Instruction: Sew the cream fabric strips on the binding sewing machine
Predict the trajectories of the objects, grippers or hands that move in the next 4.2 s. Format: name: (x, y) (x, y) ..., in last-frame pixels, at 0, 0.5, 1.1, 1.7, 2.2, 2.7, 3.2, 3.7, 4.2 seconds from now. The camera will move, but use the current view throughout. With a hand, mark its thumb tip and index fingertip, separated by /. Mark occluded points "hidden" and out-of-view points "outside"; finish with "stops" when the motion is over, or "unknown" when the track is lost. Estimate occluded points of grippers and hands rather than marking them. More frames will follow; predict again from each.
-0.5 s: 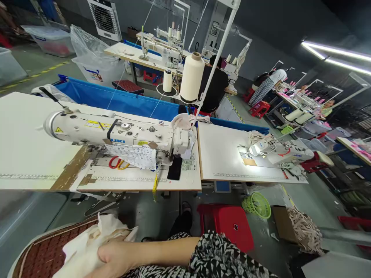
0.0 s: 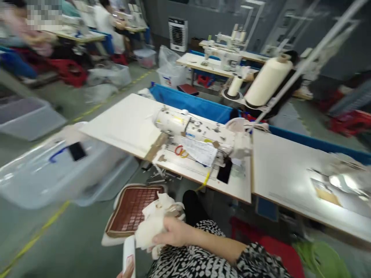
bundle of cream fabric strips: (158, 222) (132, 175) (115, 159) (106, 144) (76, 122) (54, 106) (42, 80) (58, 81) (83, 81)
white power bank with cable: hidden (119, 224) (124, 212) (88, 150) (56, 147) (34, 145) (16, 122) hidden hidden
black smartphone: (77, 151) (77, 151) (77, 151) (77, 151) (77, 151) (77, 151) (56, 121) (25, 73) hidden
right hand: (146, 246)/(142, 244) (129, 187)/(126, 197) (114, 165)/(109, 173) (107, 145)/(103, 154) unknown

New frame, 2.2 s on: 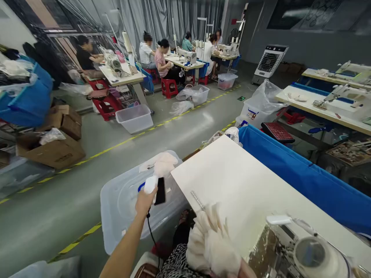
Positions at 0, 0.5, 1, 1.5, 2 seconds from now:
bundle of cream fabric strips: outside (190, 194) (201, 172) (210, 168) (224, 156)
white power bank with cable: (164, 229) (143, 186) (147, 183) hidden hidden
black smartphone: (160, 191) (160, 191) (171, 179) (194, 169) hidden

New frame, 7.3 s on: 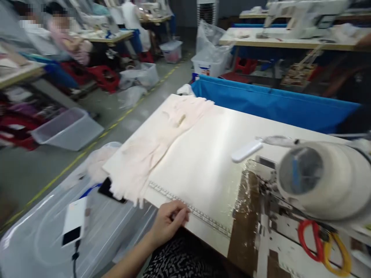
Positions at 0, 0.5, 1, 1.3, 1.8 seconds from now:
white power bank with cable: (74, 222) (74, 222) (63, 229) (68, 223) (61, 236)
left hand: (184, 209)/(188, 216) (152, 239)/(166, 239) (59, 251)/(37, 251) (68, 230)/(50, 231) (109, 192)/(90, 189)

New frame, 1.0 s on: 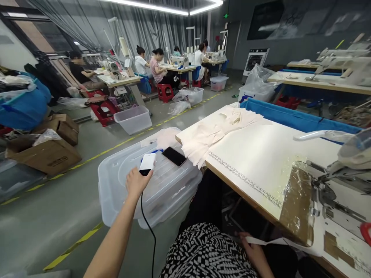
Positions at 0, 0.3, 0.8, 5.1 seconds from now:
white binding tape: (272, 242) (275, 243) (276, 243) (244, 234)
left hand: (151, 170)/(138, 166) (154, 163)/(143, 160) (179, 151)/(167, 146) outside/(197, 264)
right hand: (240, 233)/(237, 235) (239, 237)/(238, 240) (238, 234)/(235, 234) (263, 237)/(262, 243)

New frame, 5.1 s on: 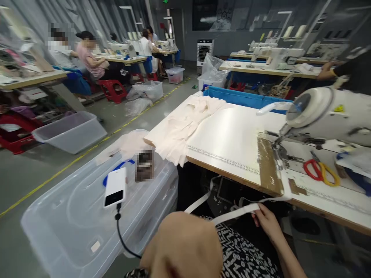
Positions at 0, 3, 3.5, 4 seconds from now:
white binding tape: (241, 211) (271, 194) stops
wooden-handled awl: hidden (358, 185) (345, 196) (329, 210)
left hand: outside/(214, 274) (242, 191)/(246, 196) (189, 128)/(185, 131) (233, 139)/(232, 147)
right hand: (252, 203)/(252, 208) (348, 185)/(343, 176) unknown

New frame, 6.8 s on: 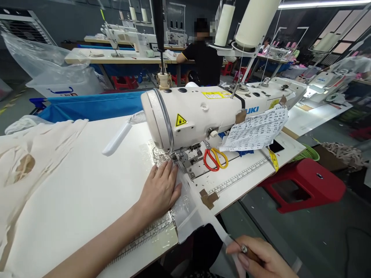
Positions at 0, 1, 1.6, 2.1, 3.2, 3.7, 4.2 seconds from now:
white binding tape: (219, 229) (213, 219) (203, 204) (198, 200) (197, 200) (195, 195) (195, 200)
wooden-handled awl: (246, 250) (233, 237) (219, 216) (212, 213) (208, 221) (204, 212) (213, 227)
single sheer cream fabric strip: (187, 210) (189, 202) (189, 198) (188, 197) (184, 197) (182, 191) (180, 184)
left hand: (180, 182)/(176, 166) (180, 187)/(182, 173) (180, 187)/(181, 173) (171, 179)/(177, 169) (176, 183)/(180, 171) (176, 184)/(180, 170) (170, 174)/(178, 168)
right hand: (241, 249)/(228, 249) (225, 237)/(216, 237) (212, 217)/(203, 214) (202, 214)/(195, 211) (201, 220)/(191, 222) (197, 210)/(190, 215) (201, 228)/(186, 222)

